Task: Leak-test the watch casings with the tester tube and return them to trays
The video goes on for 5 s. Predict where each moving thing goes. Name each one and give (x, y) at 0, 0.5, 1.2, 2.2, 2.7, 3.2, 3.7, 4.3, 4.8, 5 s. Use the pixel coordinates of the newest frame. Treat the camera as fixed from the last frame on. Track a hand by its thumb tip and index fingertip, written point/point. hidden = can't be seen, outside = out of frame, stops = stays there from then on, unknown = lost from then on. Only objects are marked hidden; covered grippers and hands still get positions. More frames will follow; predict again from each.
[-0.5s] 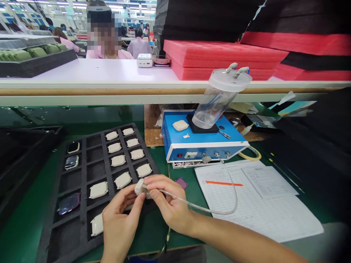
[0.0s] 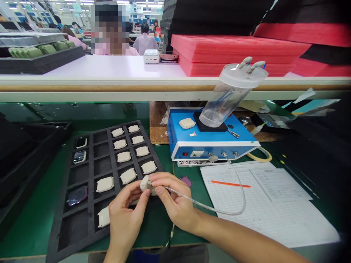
clear tester tube: (219, 211) (220, 211) (217, 220) (221, 219) (218, 218) (216, 217) (217, 215) (220, 211) (220, 212) (218, 215)
beige watch casing: (145, 183) (145, 183) (103, 169) stops
beige watch casing: (80, 156) (80, 156) hidden (145, 185) stops
left hand: (149, 190)/(147, 183) (150, 190)/(147, 183) (89, 162)/(94, 159) (149, 190)/(144, 179) stops
right hand: (158, 187)/(150, 187) (158, 186)/(150, 186) (159, 194)/(151, 196) (161, 189)/(154, 189) (161, 188)/(153, 188) stops

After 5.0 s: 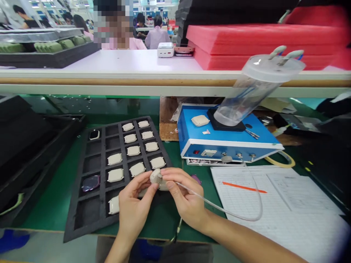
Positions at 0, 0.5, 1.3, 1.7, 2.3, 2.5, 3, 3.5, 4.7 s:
clear tester tube: (231, 214) (230, 215) (231, 210) (231, 210) (234, 210) (229, 212) (221, 217) (206, 206) (235, 215)
beige watch casing: (156, 177) (155, 178) (155, 175) (155, 175) (156, 174) (153, 177) (113, 148) (112, 144) (112, 144)
beige watch casing: (94, 134) (94, 134) (94, 134) (94, 134) (94, 134) (94, 134) (94, 134) hidden (153, 176)
left hand: (157, 183)/(154, 174) (157, 184)/(155, 175) (157, 182)/(152, 172) (158, 181)/(150, 171) (157, 180)/(150, 171) (155, 182)/(152, 173) (110, 142)/(115, 140) (103, 133)/(99, 129) (156, 180)/(146, 178)
right hand: (168, 181)/(161, 180) (168, 182)/(161, 181) (167, 179)/(160, 178) (167, 178)/(161, 178) (168, 178)/(161, 178) (169, 180)/(161, 180) (168, 186)/(161, 188) (168, 187)/(162, 187) (174, 179)/(167, 179)

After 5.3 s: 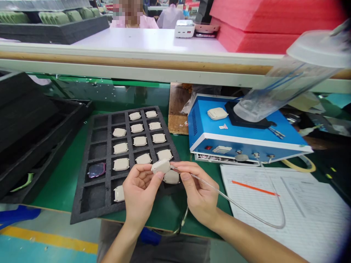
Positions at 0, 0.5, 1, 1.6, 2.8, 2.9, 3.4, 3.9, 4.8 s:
left hand: (164, 171)/(153, 169) (164, 172)/(153, 170) (164, 171)/(152, 168) (164, 170)/(149, 166) (163, 168)/(148, 164) (162, 169)/(148, 164) (162, 169)/(148, 164) (162, 169)/(148, 165) (166, 171)/(152, 168)

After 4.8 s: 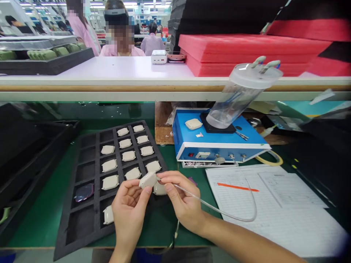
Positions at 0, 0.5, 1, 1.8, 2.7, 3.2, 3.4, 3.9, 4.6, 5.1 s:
clear tester tube: (228, 215) (230, 214) (236, 224) (250, 206) hidden hidden hidden (232, 211) (229, 214) (224, 213)
beige watch casing: (148, 180) (147, 179) (124, 152) (107, 139) stops
purple watch casing: (84, 192) (84, 192) (84, 192) (85, 191) hidden hidden hidden hidden (204, 198) (204, 198)
beige watch casing: hidden hidden hidden hidden hidden hidden hidden (45, 183) (153, 181) (153, 182)
left hand: (153, 185)/(141, 184) (151, 184)/(139, 181) (121, 160)/(118, 155) (86, 202)/(88, 193) (212, 217)/(208, 218) outside unknown
right hand: (167, 184)/(160, 184) (167, 182)/(159, 183) (169, 186)/(163, 185) (186, 164)/(180, 163) unknown

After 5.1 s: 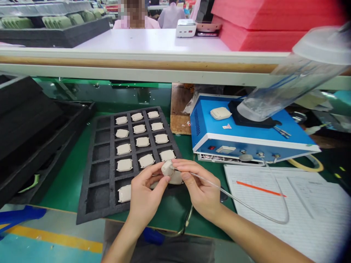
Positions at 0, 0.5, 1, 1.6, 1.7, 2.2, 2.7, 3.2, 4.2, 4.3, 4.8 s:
clear tester tube: (257, 213) (256, 212) (254, 206) (258, 207) (258, 207) (258, 207) (258, 207) (257, 210) (258, 207) stops

